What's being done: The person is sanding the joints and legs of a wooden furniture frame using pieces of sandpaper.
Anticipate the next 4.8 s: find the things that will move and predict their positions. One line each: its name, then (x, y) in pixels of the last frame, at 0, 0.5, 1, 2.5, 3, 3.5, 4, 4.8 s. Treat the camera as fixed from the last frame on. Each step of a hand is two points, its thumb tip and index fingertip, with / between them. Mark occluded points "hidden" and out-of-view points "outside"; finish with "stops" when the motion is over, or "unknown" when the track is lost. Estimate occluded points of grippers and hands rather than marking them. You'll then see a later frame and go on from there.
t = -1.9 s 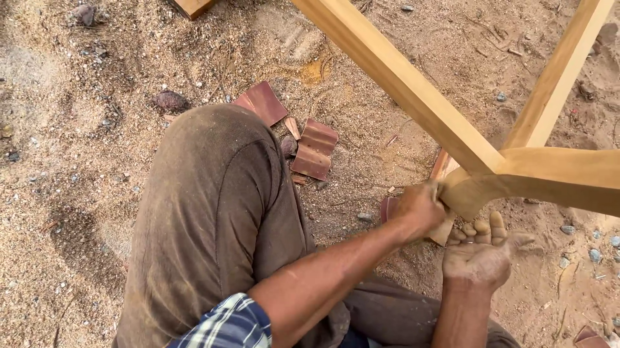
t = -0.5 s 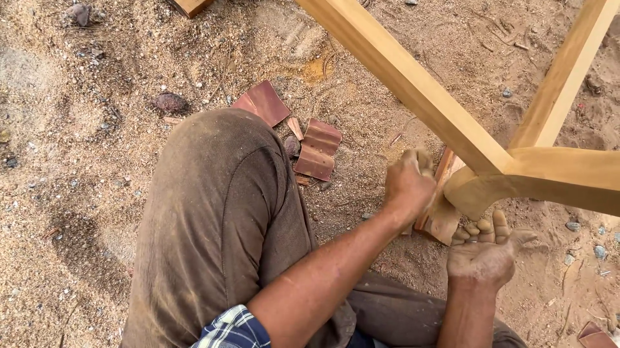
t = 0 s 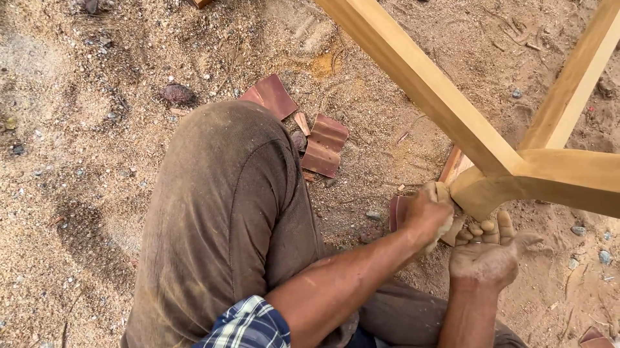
small folded sandpaper piece: (442, 196) (447, 203) (465, 181) (466, 191) (469, 179) (458, 197) (469, 179) (472, 175)
left hand: (447, 205)/(450, 202) (449, 216)/(452, 209) (452, 193)/(459, 177) (447, 211)/(466, 173) (453, 208)/(464, 188) (445, 227)/(460, 192) (459, 210)/(472, 180) (449, 202)/(471, 180)

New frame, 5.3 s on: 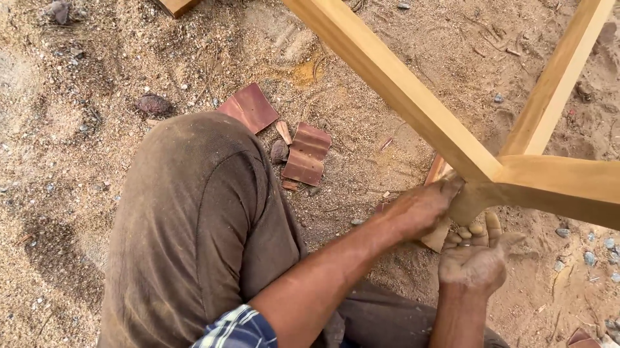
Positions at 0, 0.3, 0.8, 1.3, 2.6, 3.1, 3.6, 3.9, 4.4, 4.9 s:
left hand: (458, 180)/(460, 177) (441, 209)/(453, 183) (442, 188)/(452, 175) (418, 168)/(421, 161) (437, 198)/(458, 180) (449, 184)/(459, 177) (442, 181)/(445, 181) (438, 189)/(447, 183) (437, 192)/(436, 166) (448, 180)/(448, 170)

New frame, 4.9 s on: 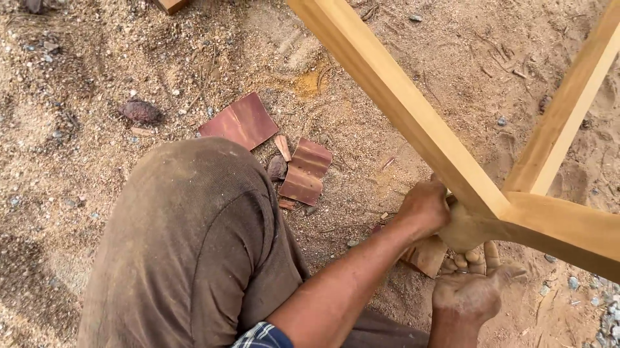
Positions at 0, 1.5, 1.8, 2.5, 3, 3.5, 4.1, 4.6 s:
small folded sandpaper piece: (449, 198) (455, 195) (455, 200) (454, 212) (450, 209) stops
left hand: (449, 203)/(449, 191) (452, 212)/(452, 204) (456, 215)/(458, 204) (447, 221)/(453, 215) (441, 222)/(457, 218) (440, 222)/(450, 216) (447, 221)/(456, 206) (443, 219)/(459, 203)
right hand: (524, 272)/(487, 244) (530, 273)/(497, 246) (527, 270)/(493, 244) (544, 281)/(508, 252) (558, 292)/(517, 259) (548, 279)/(510, 251) outside outside/(599, 212)

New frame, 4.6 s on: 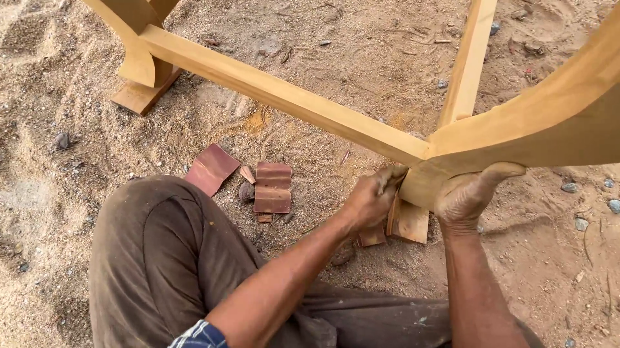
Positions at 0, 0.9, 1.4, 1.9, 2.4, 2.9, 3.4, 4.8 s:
small folded sandpaper piece: (396, 178) (403, 170) (405, 174) (405, 167) (401, 171) (397, 173) (394, 173) (405, 173)
right hand: (515, 172)/(495, 120) (502, 169)/(492, 124) (486, 167)/(467, 127) (489, 173)/(472, 133) (501, 167)/(490, 125) (501, 175)/(496, 130) (499, 171)/(489, 131) (496, 164)/(495, 123)

